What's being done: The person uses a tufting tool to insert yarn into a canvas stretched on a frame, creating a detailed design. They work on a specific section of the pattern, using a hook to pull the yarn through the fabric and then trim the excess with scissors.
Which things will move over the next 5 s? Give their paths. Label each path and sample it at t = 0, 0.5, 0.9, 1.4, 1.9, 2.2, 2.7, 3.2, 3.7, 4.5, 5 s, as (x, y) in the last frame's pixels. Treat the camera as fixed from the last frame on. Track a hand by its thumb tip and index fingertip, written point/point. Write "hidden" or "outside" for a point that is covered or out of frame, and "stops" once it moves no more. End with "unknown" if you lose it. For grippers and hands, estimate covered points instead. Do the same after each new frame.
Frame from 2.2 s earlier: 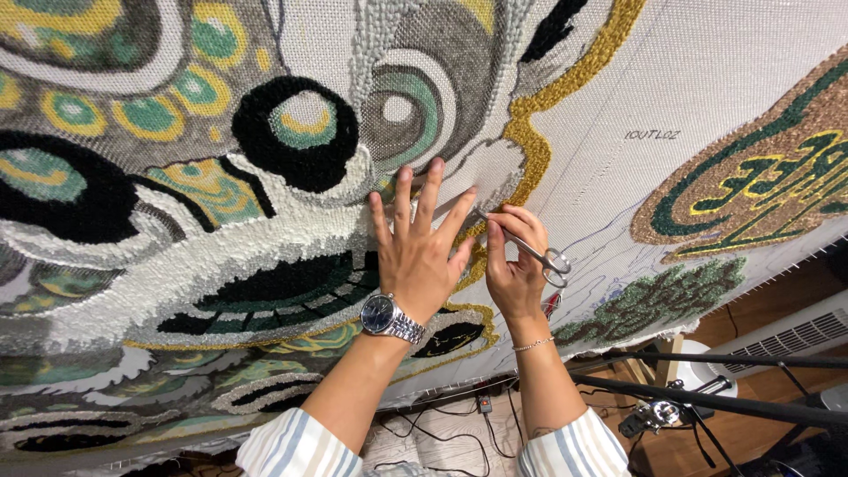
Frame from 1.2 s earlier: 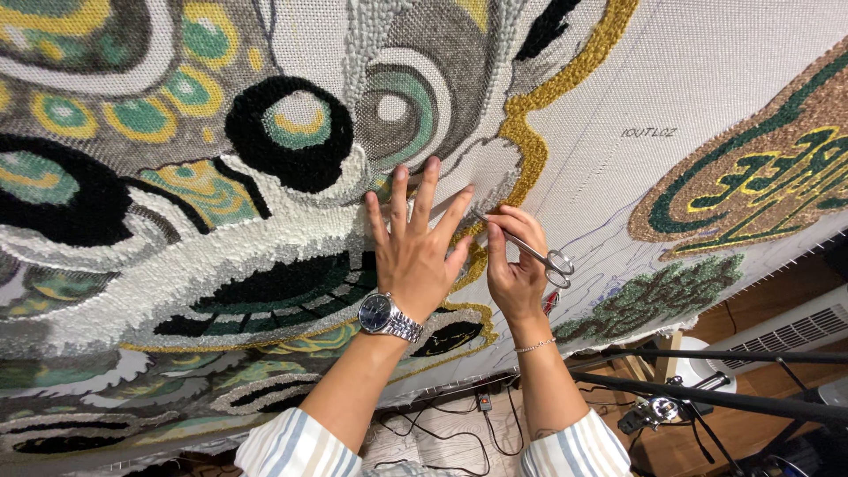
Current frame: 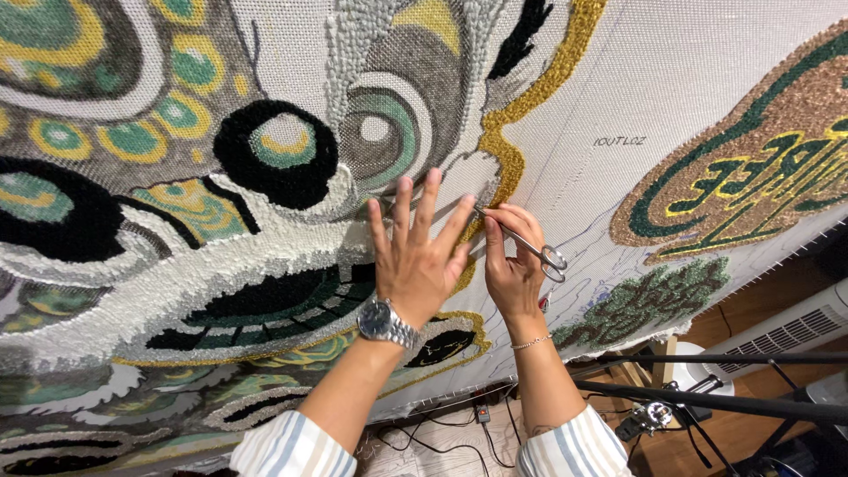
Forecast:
small silver scissors: (526, 245) (536, 260) (532, 262) (518, 253) (540, 261) (538, 259) (532, 249) (534, 251) (530, 252) (538, 249) (531, 243)

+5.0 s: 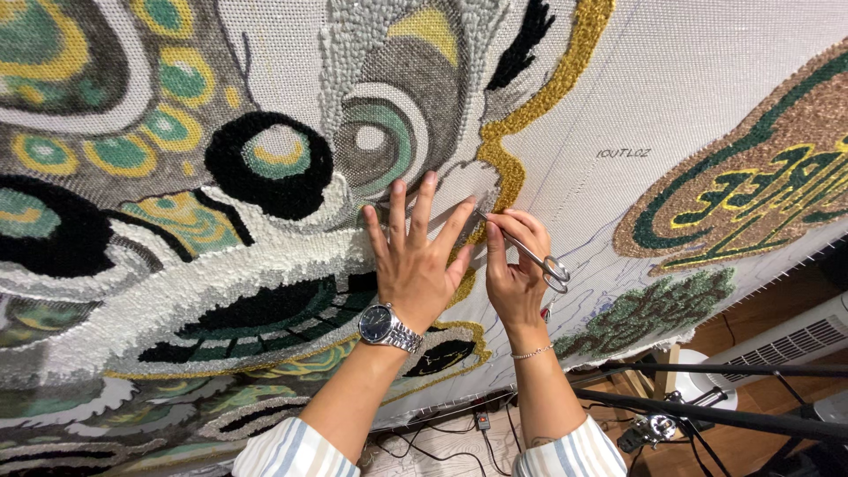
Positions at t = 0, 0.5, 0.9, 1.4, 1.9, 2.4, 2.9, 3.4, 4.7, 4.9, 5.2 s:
small silver scissors: (529, 253) (531, 253) (541, 258) (559, 262) (560, 254) (560, 252) (541, 241) (548, 244) (560, 249) (556, 246) (554, 244)
left hand: (470, 247)/(472, 201) (469, 247)/(473, 201) (470, 248)/(473, 205) (473, 251)/(472, 206) (481, 250)/(477, 207) (484, 236)/(482, 197) (477, 231)/(476, 190) (479, 235)/(477, 194) (478, 242)/(485, 210) stops
right hand: (491, 228)/(491, 217) (491, 228)/(493, 218) (497, 230)/(496, 222) (516, 227)/(516, 217) (517, 224)/(519, 213) (514, 224)/(516, 214) (497, 214)/(499, 203) (503, 215)/(503, 206) (515, 221)/(515, 214) (513, 217)/(512, 210) (511, 216)/(509, 208)

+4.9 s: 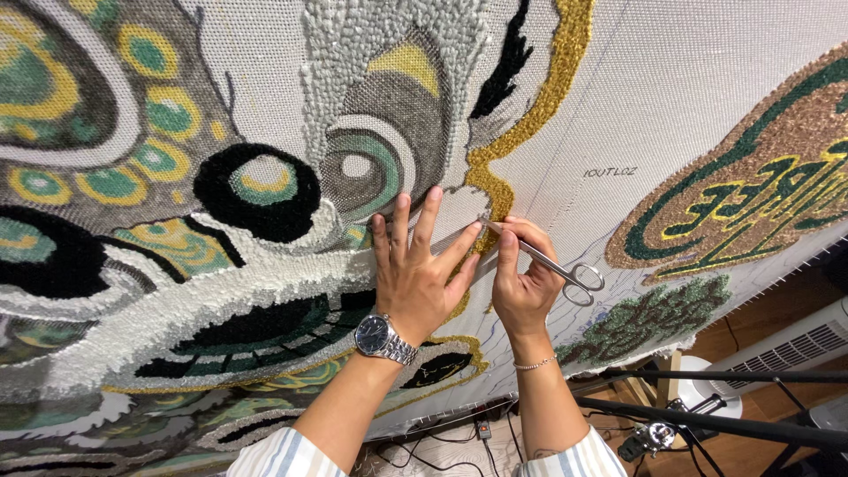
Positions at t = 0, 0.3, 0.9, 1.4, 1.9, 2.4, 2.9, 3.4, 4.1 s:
small silver scissors: (549, 262) (547, 261) (542, 257) (542, 255) (548, 256) (545, 257) (551, 265) (533, 254) (537, 266)
left hand: (473, 259)/(478, 228) (472, 259)/(476, 226) (471, 258)/(476, 225) (471, 258)/(476, 225) (470, 259)/(474, 225) (468, 257)/(468, 213) (466, 260)/(464, 211) (460, 266)/(454, 210) (454, 273)/(448, 217)

